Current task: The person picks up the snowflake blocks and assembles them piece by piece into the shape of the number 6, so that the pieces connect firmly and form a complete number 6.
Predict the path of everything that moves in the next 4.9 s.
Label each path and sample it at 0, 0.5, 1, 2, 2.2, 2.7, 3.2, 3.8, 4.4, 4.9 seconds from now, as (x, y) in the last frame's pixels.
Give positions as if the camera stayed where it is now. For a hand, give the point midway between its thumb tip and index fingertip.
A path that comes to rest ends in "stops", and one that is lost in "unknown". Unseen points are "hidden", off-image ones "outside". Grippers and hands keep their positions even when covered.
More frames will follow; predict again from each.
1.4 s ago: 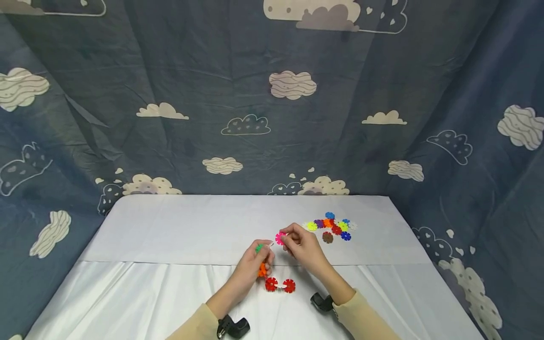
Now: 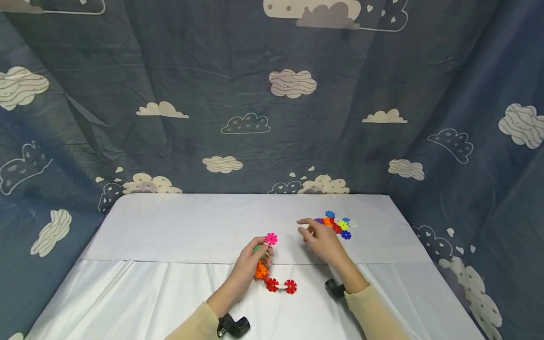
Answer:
chain of linked snowflake blocks: (261, 271) (258, 274) (257, 278) (256, 282) (256, 282) stops
white snowflake block: (266, 246) (263, 250) (264, 253) (262, 255) (262, 256) (261, 257) (263, 258) (263, 258) hidden hidden
pink snowflake block: (271, 239) (268, 242) (268, 245) (266, 248) (266, 248) (266, 249) (268, 250) (268, 250) (262, 247) (262, 247)
brown snowflake block: (329, 236) (328, 235) (290, 238) (275, 248) stops
right hand: (306, 228) (331, 235) (298, 241) (283, 250) (282, 249) (283, 250) (284, 251) (283, 249) (318, 230) (334, 239)

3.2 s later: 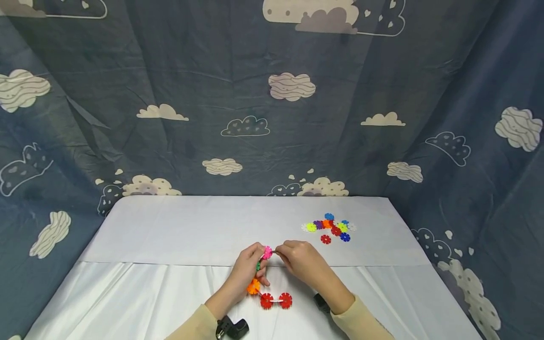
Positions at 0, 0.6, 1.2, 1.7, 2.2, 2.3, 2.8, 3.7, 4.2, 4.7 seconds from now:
pink snowflake block: (267, 252) (267, 251) (261, 248) (261, 249) (259, 248) (259, 249) (261, 249) (264, 253) (263, 252) (256, 251)
red snowflake block: (326, 239) (326, 239) (327, 239) (327, 240) (298, 237) (291, 241) (281, 250) (280, 250) (279, 250) (274, 250)
right hand: (283, 253) (282, 251) (317, 232) (333, 241) (306, 240) (301, 244) (290, 252) (291, 245) (312, 231) (316, 231)

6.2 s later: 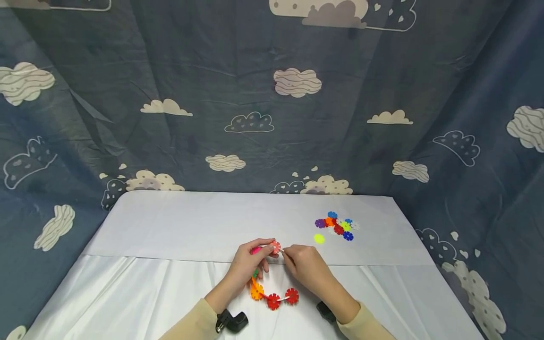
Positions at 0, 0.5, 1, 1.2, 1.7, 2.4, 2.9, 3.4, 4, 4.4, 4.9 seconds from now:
chain of linked snowflake blocks: (258, 293) (256, 290) (256, 290) (260, 288) (278, 281) (282, 280) (282, 279) (283, 281) (284, 281) (290, 285) (289, 283)
white snowflake block: hidden hidden hidden hidden (256, 269) (259, 272) (259, 271) (261, 272) (261, 272) (265, 278) (264, 278)
pink snowflake block: (256, 250) (262, 256) (257, 255) (257, 254) (254, 260) (255, 265) (256, 264) (257, 264) (259, 265) (260, 270) (259, 270)
red snowflake block: (275, 247) (276, 248) (270, 245) (267, 242) (259, 244) (253, 243) (253, 243) (254, 244) (255, 244) (257, 248) (260, 253)
white snowflake block: (282, 251) (285, 251) (278, 248) (275, 245) (264, 237) (262, 237) (262, 237) (263, 239) hidden hidden hidden
yellow snowflake block: (320, 239) (320, 239) (320, 239) (320, 239) (320, 239) (320, 239) (320, 237) (300, 232) (272, 235) stops
left hand: (282, 243) (281, 239) (276, 243) (273, 241) (268, 240) (274, 237) (273, 237) (274, 238) (275, 239) (277, 244) (275, 239)
right hand: (289, 255) (292, 252) (311, 274) (305, 284) (302, 254) (303, 249) (324, 238) (308, 232) (281, 234) (278, 236) (281, 233)

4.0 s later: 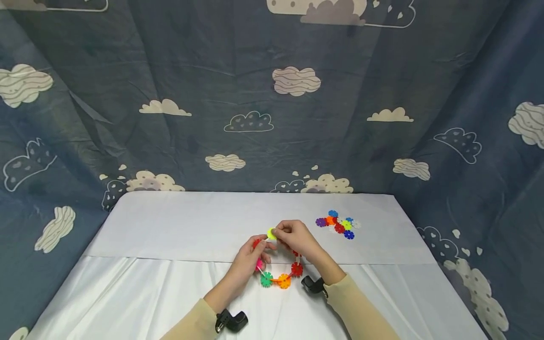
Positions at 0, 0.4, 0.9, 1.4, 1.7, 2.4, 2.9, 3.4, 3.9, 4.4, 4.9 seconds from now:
chain of linked snowflake blocks: (285, 280) (291, 284) (290, 283) (287, 289) stops
white snowflake block: (262, 272) (266, 278) (265, 278) (263, 280) (263, 280) (262, 280) (263, 281) (263, 281) (263, 281) (264, 283) (266, 285)
pink snowflake block: (260, 264) (261, 269) (259, 270) (257, 274) (258, 273) (257, 273) (258, 273) (258, 273) (258, 273) (259, 275) (260, 277)
purple snowflake block: (320, 222) (320, 222) (320, 222) (320, 222) (317, 219) (280, 240) stops
right hand: (281, 234) (278, 236) (281, 232) (327, 221) (323, 221) (290, 241) stops

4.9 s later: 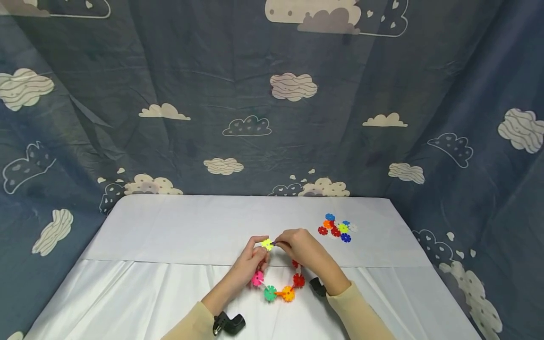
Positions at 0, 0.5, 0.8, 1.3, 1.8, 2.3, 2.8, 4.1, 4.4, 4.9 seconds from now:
red snowflake block: (322, 230) (322, 230) (322, 233) (323, 237) (323, 239) (313, 240) (285, 242) (281, 247) stops
right hand: (283, 245) (288, 241) (322, 226) (330, 235) (331, 240) (321, 240) (295, 242) (289, 246) (286, 247) (284, 247)

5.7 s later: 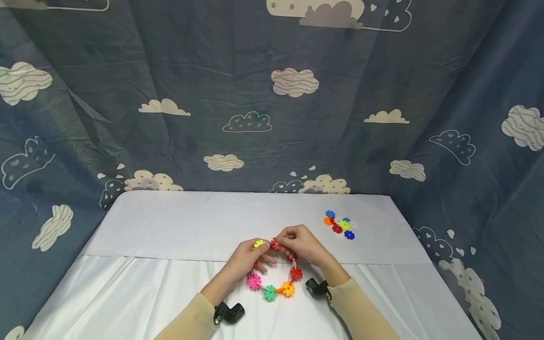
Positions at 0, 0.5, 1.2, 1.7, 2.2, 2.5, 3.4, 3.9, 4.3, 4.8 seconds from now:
yellow snowflake block: (344, 225) (344, 225) (344, 225) (344, 224) (302, 238) (286, 245) stops
right hand: (284, 241) (283, 240) (309, 224) (353, 225) (312, 237) (297, 248) (292, 251) (291, 250) (290, 250) (302, 251)

